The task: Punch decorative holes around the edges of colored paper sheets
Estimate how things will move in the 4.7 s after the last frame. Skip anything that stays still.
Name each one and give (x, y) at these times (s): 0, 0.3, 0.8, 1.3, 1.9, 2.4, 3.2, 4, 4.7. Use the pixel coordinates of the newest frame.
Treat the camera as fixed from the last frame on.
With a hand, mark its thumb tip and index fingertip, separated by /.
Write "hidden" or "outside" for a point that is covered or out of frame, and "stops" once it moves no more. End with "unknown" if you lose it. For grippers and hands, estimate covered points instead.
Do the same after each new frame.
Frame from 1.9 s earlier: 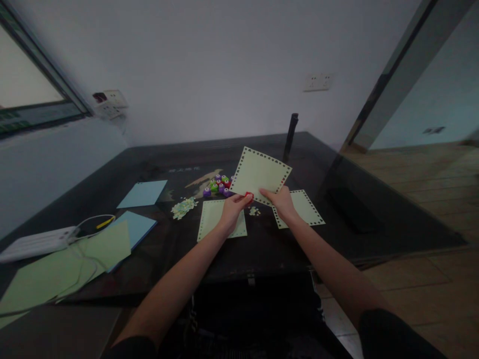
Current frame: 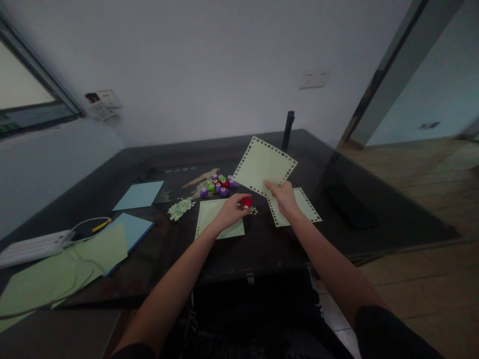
light green punched paper sheet: (264, 168) (284, 155) (312, 163) (310, 167) (294, 179) (289, 187) (293, 205) stops
red craft punch: (246, 202) (250, 201) (263, 184) (266, 174) stops
left hand: (248, 210)/(252, 197) (253, 200)/(254, 195) (268, 187)/(267, 185) (269, 176)/(265, 176) (271, 184)/(271, 185) (267, 190)/(266, 185) (274, 211)/(276, 211) stops
right hand: (265, 182)/(267, 177) (281, 173)/(282, 168) (313, 177)/(314, 172) (311, 180)/(311, 176) (299, 189)/(298, 185) (306, 186)/(306, 181) (307, 198)/(306, 195) (308, 200)/(304, 192) (305, 199)/(302, 196)

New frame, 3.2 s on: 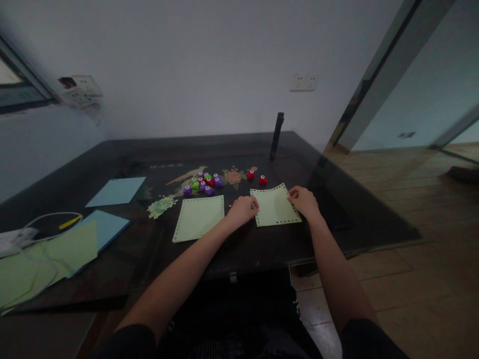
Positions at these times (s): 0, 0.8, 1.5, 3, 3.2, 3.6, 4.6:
light green punched paper sheet: (199, 217) (199, 217) (199, 217) (199, 217) (199, 217) (199, 218) (199, 205)
left hand: (256, 210)/(259, 211) (255, 211)/(258, 211) (256, 213)/(258, 210) (197, 209)/(195, 199) (197, 209)/(195, 199) (196, 209)/(195, 200) (188, 193)/(185, 187)
right hand: (290, 199)/(289, 195) (290, 200)/(287, 193) (287, 199)/(285, 196) (218, 196)/(214, 196) (217, 195)/(214, 196) (219, 195)/(216, 196) (215, 201)/(217, 202)

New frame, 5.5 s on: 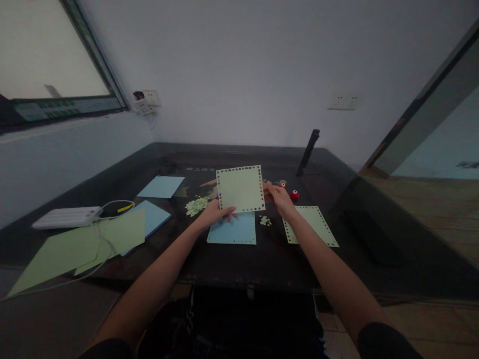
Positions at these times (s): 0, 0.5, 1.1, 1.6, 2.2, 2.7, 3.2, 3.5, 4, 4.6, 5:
light green punched paper sheet: (240, 188) (218, 178) (231, 178) (249, 173) (249, 176) (250, 176) (250, 176) (251, 176) (255, 177) (254, 179) (258, 179)
purple craft punch: hidden (249, 190) (258, 191) (269, 197) stops
left hand: (236, 209)/(235, 216) (226, 197)/(226, 197) (236, 198)/(237, 197) (259, 199)/(257, 198) (257, 200)/(255, 198) (258, 200)/(254, 194) (259, 200)/(256, 199) (258, 200)/(257, 200) (260, 201)/(258, 199) (262, 204)/(262, 200) (263, 204)/(261, 196)
right hand: (266, 184)/(261, 193) (251, 193)/(253, 189) (253, 194)/(258, 189) (271, 198)/(272, 192) (266, 203)/(268, 197) stops

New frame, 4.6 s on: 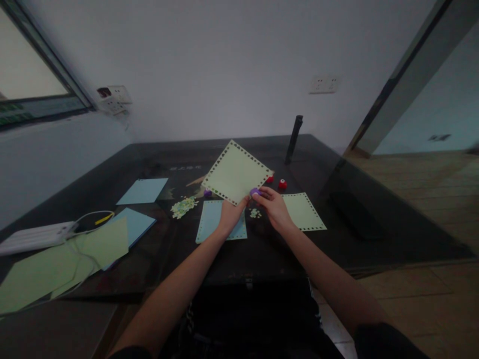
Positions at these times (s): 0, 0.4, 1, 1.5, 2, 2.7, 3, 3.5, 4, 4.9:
light green punched paper sheet: (236, 173) (239, 172) (242, 173) stops
left hand: (249, 197)/(248, 193) (249, 198)/(247, 189) (250, 199)/(249, 199) (250, 198)/(250, 201) (249, 199)/(249, 198) (251, 199)/(249, 202) (250, 199)/(249, 202) (252, 200)/(250, 200) (253, 200)/(253, 199) (251, 199)/(253, 203)

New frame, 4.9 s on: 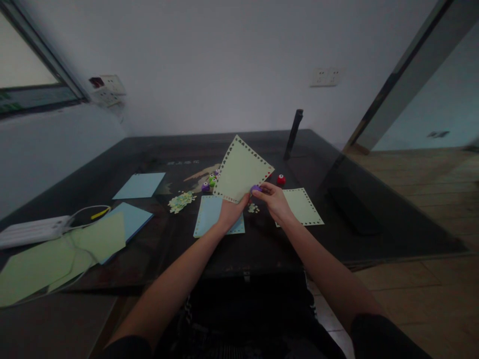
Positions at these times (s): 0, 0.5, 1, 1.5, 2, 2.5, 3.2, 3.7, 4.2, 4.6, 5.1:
light green punched paper sheet: (242, 170) (237, 167) (229, 167) (231, 168) (232, 167) (233, 172) (253, 181) (259, 182) (270, 190) (292, 189) (296, 206)
purple craft punch: (256, 188) (254, 188) (258, 188) (258, 195) (257, 197) (265, 181) (294, 174) stops
left hand: (249, 194)/(251, 198) (248, 192)/(248, 196) (244, 189)/(245, 198) (245, 191)/(247, 197) (246, 192)/(248, 198) (243, 191)/(246, 193) (249, 195)/(248, 199) (253, 197)/(251, 200) (251, 194)/(250, 199) (269, 194)/(265, 183) (275, 211)/(278, 209)
right hand: (252, 192)/(256, 190) (251, 192)/(254, 186) (262, 180)/(255, 188) (257, 185)/(259, 200) (256, 189)/(260, 201) (268, 179)/(263, 175) (290, 175)/(291, 173) (288, 173)/(286, 176) (285, 187)/(285, 187) (306, 187)/(306, 182) (309, 201)/(309, 195)

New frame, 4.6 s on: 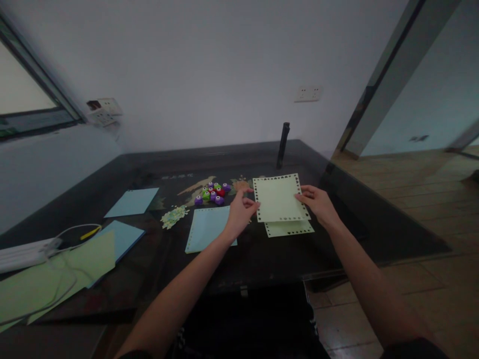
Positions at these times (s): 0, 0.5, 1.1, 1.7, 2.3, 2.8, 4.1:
light green punched paper sheet: (281, 198) (286, 215) stops
light blue punched paper sheet: (210, 228) (210, 228) (210, 228) (210, 228) (210, 228) (210, 228) (217, 212)
left hand: (259, 205)/(254, 195) (267, 221)/(270, 219) (266, 221)/(270, 218) (266, 221)/(270, 219) (259, 218)/(262, 215) (206, 216)/(206, 207) (205, 209)/(203, 202)
right hand: (294, 196)/(295, 192) (299, 209)/(299, 203) (298, 209)/(298, 204) (299, 211)/(298, 201) (295, 207)/(293, 203) (230, 213)/(230, 206) (235, 194)/(239, 191)

